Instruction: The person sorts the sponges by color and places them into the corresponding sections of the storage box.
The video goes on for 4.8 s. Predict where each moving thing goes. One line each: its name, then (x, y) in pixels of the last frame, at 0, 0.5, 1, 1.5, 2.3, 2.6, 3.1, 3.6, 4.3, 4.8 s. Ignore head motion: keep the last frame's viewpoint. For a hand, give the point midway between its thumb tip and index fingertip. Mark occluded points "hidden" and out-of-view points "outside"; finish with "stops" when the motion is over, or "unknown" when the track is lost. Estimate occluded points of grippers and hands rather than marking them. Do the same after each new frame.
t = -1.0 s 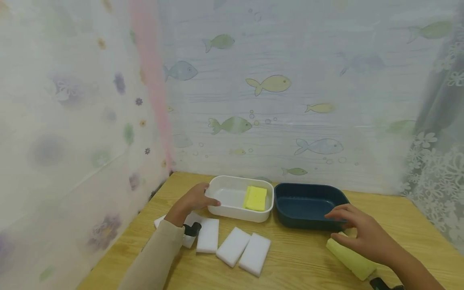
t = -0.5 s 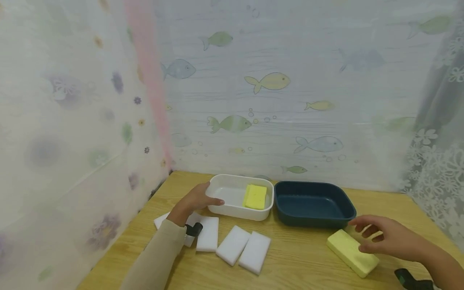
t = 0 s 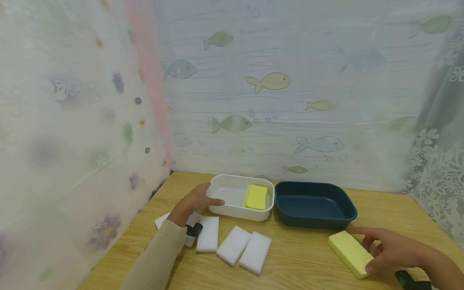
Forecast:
pale yellow sponge: (352, 253) (343, 253) (331, 253) (321, 252) (319, 253) (320, 253) (316, 247) (304, 229) (288, 207) (276, 194)
right hand: (354, 244) (343, 246) (333, 246) (324, 247) (325, 250) (324, 251) (321, 246) (312, 234) (295, 211) (283, 201)

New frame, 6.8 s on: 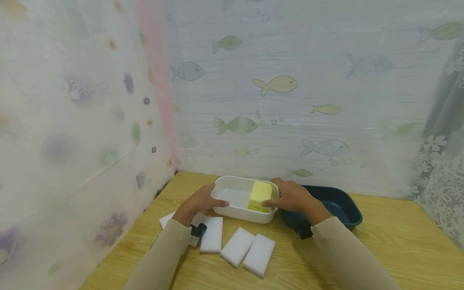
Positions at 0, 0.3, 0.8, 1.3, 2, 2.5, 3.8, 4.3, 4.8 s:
left hand: (224, 196) (224, 196) (224, 196) (224, 195) (224, 195) (224, 194) (221, 184) (252, 212) (260, 243)
right hand: (264, 193) (261, 191) (260, 194) (259, 196) (265, 186) (310, 195) (337, 206) unknown

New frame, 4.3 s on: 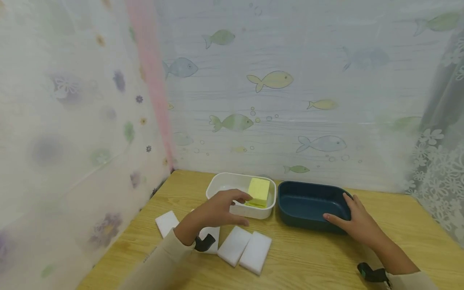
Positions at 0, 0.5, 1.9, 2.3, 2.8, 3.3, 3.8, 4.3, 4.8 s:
white sponge: (256, 252) (256, 252) (266, 238) (273, 225) (281, 212) (288, 198) (293, 194) (297, 193) (296, 198)
left hand: (248, 211) (256, 242) (263, 236) (270, 225) (278, 211) (285, 198) (289, 195) stops

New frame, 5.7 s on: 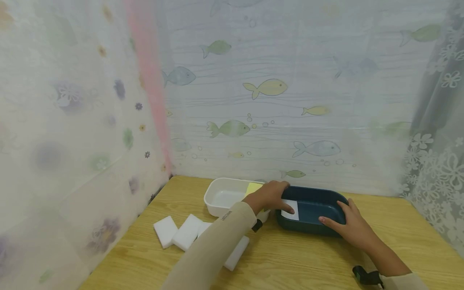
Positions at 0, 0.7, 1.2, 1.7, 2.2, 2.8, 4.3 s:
left hand: (290, 199) (282, 185) (265, 187) (248, 196) (241, 217) (234, 235) (236, 243)

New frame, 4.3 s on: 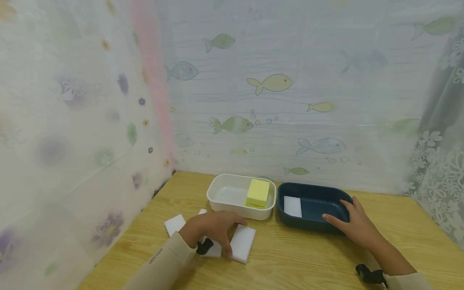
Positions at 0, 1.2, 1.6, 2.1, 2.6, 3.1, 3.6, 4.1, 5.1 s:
white sponge: (242, 243) (254, 240) (258, 235) (267, 227) (276, 217) (284, 210) (291, 202) (296, 197) (296, 202)
left hand: (238, 239) (248, 234) (252, 230) (260, 223) (270, 214) (278, 207) (285, 200) (290, 196) (289, 204)

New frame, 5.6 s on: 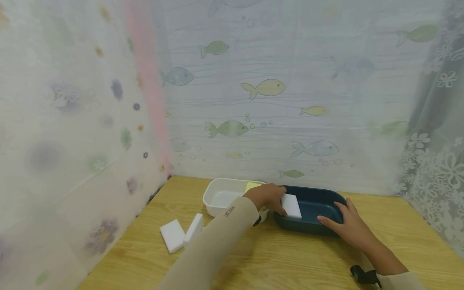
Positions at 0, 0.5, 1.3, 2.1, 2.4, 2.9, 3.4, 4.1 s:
white sponge: (209, 249) (209, 249) (209, 249) (209, 249) (209, 249) (209, 249) (209, 249) (230, 243)
white sponge: (194, 229) (194, 229) (194, 229) (194, 229) (194, 229) (194, 229) (194, 229) (214, 237)
white sponge: (173, 235) (173, 235) (173, 235) (173, 235) (173, 235) (173, 235) (173, 235) (200, 241)

